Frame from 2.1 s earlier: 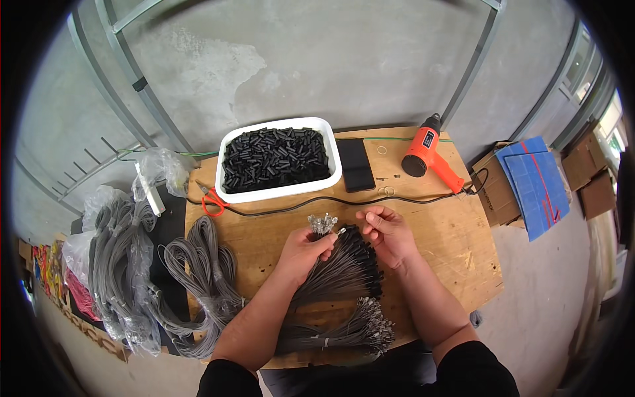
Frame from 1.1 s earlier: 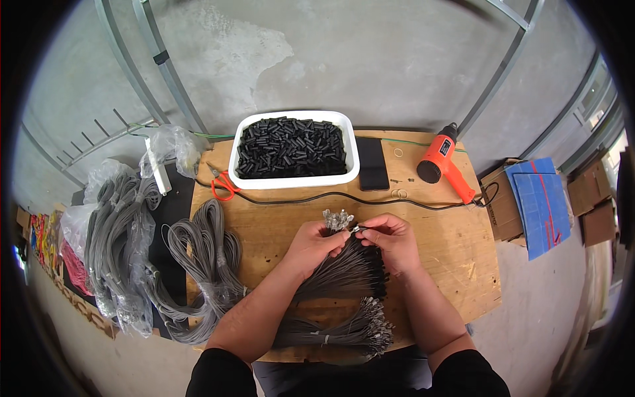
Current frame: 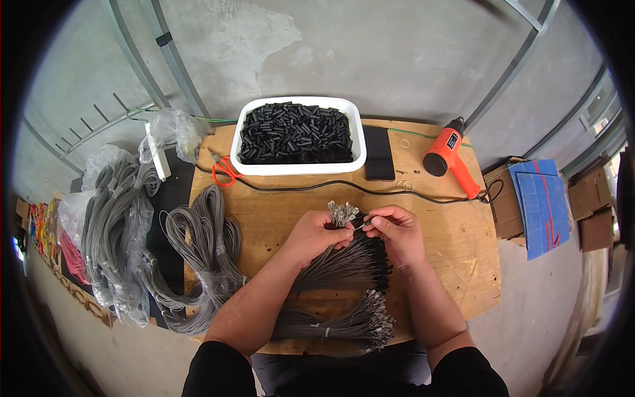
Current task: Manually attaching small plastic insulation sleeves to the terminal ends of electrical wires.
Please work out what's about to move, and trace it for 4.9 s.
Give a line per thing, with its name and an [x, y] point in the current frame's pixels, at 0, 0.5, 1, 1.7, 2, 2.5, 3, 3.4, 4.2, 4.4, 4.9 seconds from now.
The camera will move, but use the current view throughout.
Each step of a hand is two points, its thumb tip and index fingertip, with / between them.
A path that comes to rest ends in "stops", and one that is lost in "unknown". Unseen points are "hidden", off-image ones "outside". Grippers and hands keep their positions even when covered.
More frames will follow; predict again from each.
handful of black plastic sleeves: hidden hidden hidden hidden hidden [305, 145] [330, 129] [337, 126] [391, 225] [387, 218] [390, 217]
left hand: [351, 231]/[351, 230] [353, 233]/[353, 234] [347, 228]/[347, 226] [345, 215]/[351, 216] [345, 214]/[354, 214] [349, 214]/[356, 215] [349, 215]/[356, 214] [348, 215]/[355, 215] [352, 226]/[352, 221] stops
right hand: [376, 218]/[372, 213] [377, 219]/[367, 220] [388, 207]/[380, 210] [360, 166]/[356, 154] [309, 161]/[307, 134] [302, 161]/[300, 144] [323, 116]/[317, 114] [332, 111]/[322, 111] [378, 207]/[373, 204] [369, 215]/[369, 211] [390, 202]/[380, 198]

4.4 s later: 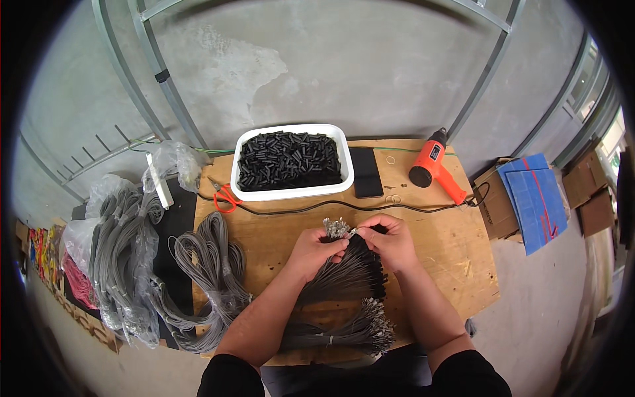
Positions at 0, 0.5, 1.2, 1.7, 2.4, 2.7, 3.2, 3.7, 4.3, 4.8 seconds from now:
handful of black plastic sleeves: [378, 230] [380, 230] [386, 228] [389, 232] [380, 232] [382, 232] [381, 233] [379, 240] [377, 246] [383, 230]
right hand: [361, 230]/[361, 226] [380, 215]/[370, 214] [390, 215]/[377, 211] [388, 213]/[380, 215] [366, 234]/[364, 227] [367, 232]/[364, 224] [365, 233]/[364, 230] [374, 225]/[368, 228] [367, 229]/[363, 234] [369, 229]/[366, 225]

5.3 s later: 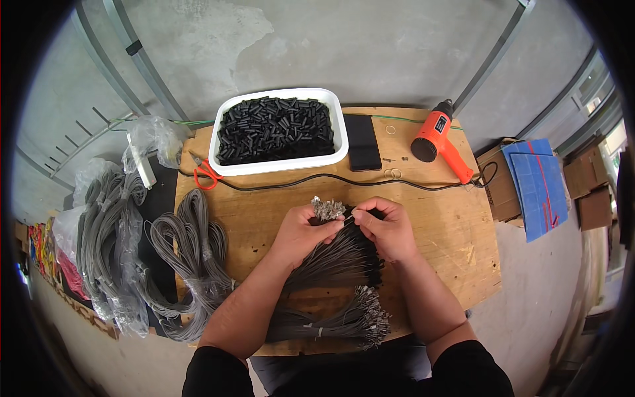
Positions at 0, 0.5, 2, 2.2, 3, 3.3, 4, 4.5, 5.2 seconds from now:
handful of black plastic sleeves: [377, 214] [384, 207] [380, 210] [380, 211] [378, 214] [379, 210] [374, 228] [379, 211] [376, 209]
right hand: [356, 214]/[355, 211] [386, 193]/[372, 186] [363, 208]/[360, 202] [362, 210]/[359, 203] [360, 214]/[357, 208] [363, 209]/[359, 203] [363, 210]/[357, 212] [360, 211]/[357, 206] [358, 210]/[358, 207]

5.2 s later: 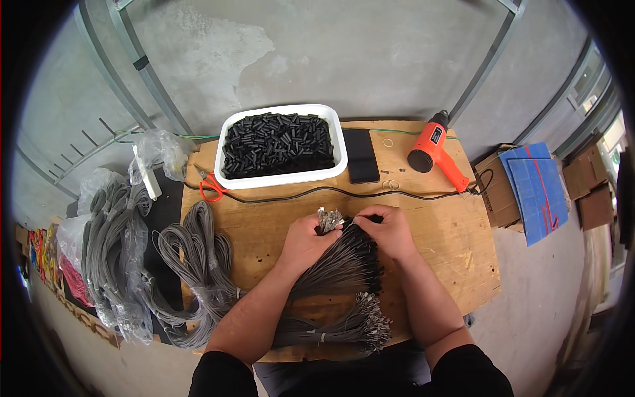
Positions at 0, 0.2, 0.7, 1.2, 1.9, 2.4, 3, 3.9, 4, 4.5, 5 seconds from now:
handful of black plastic sleeves: [375, 219] [374, 222] [383, 222] [377, 220] [378, 222] [376, 223] [376, 233] [374, 235] [381, 227] [374, 224] [374, 224]
left hand: [338, 233]/[336, 227] [341, 234]/[341, 231] [338, 231]/[336, 228] [339, 229]/[337, 226] [341, 232]/[339, 231] [341, 234]/[339, 231] [341, 235]/[339, 236] [340, 234]/[338, 234] [338, 231]/[337, 230] [341, 237]/[346, 237] [340, 235]/[340, 234]
right hand: [357, 221]/[358, 218] [355, 222]/[355, 221] [380, 207]/[369, 198] [363, 220]/[358, 212] [358, 222]/[356, 215] [356, 223]/[356, 220] [367, 214]/[361, 218] [366, 215]/[360, 219] [372, 209]/[366, 213] [356, 226]/[350, 218] [355, 225]/[355, 225]

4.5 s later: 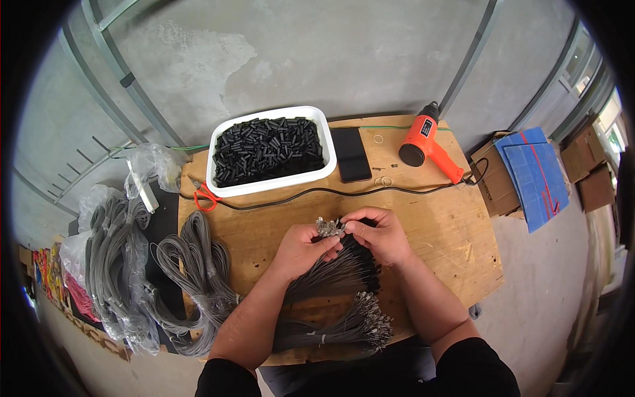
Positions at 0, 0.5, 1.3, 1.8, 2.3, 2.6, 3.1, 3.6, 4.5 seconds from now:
handful of black plastic sleeves: [367, 222] [367, 222] [368, 223] [379, 218] [382, 219] hidden hidden hidden hidden
left hand: [336, 238]/[341, 237] [335, 236]/[334, 235] [336, 236]/[334, 235] [331, 229]/[330, 230] [331, 226]/[328, 228] [332, 226]/[330, 230] [335, 230]/[334, 233] stops
right hand: [349, 225]/[343, 218] [348, 225]/[348, 225] [356, 217]/[353, 221] [376, 202]/[370, 196] [376, 202]/[370, 196] [358, 216]/[353, 212] [355, 217]/[351, 213] [355, 219]/[351, 214] [359, 212]/[355, 218]

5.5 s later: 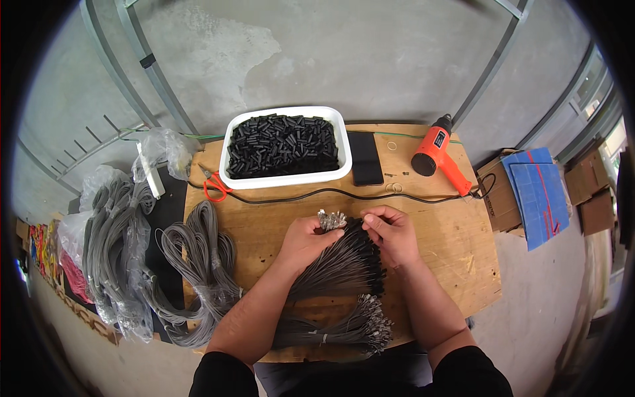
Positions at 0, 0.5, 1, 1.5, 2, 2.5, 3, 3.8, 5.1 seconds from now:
black plastic sleeve: hidden hidden hidden hidden hidden hidden [361, 222] [361, 226] [354, 232]
left hand: [341, 233]/[343, 228] [346, 242]/[345, 239] [344, 234]/[342, 233] [343, 233]/[342, 232] [342, 232]/[341, 233] [343, 232]/[342, 234] [345, 233]/[343, 234] [348, 238]/[344, 241] [346, 238]/[342, 244]
right hand: [368, 216]/[364, 214] [358, 226]/[358, 225] [396, 202]/[386, 197] [394, 200]/[387, 201] [388, 204]/[382, 201] [391, 201]/[384, 209] [371, 220]/[367, 215] [367, 224]/[364, 219] [364, 222]/[359, 225]

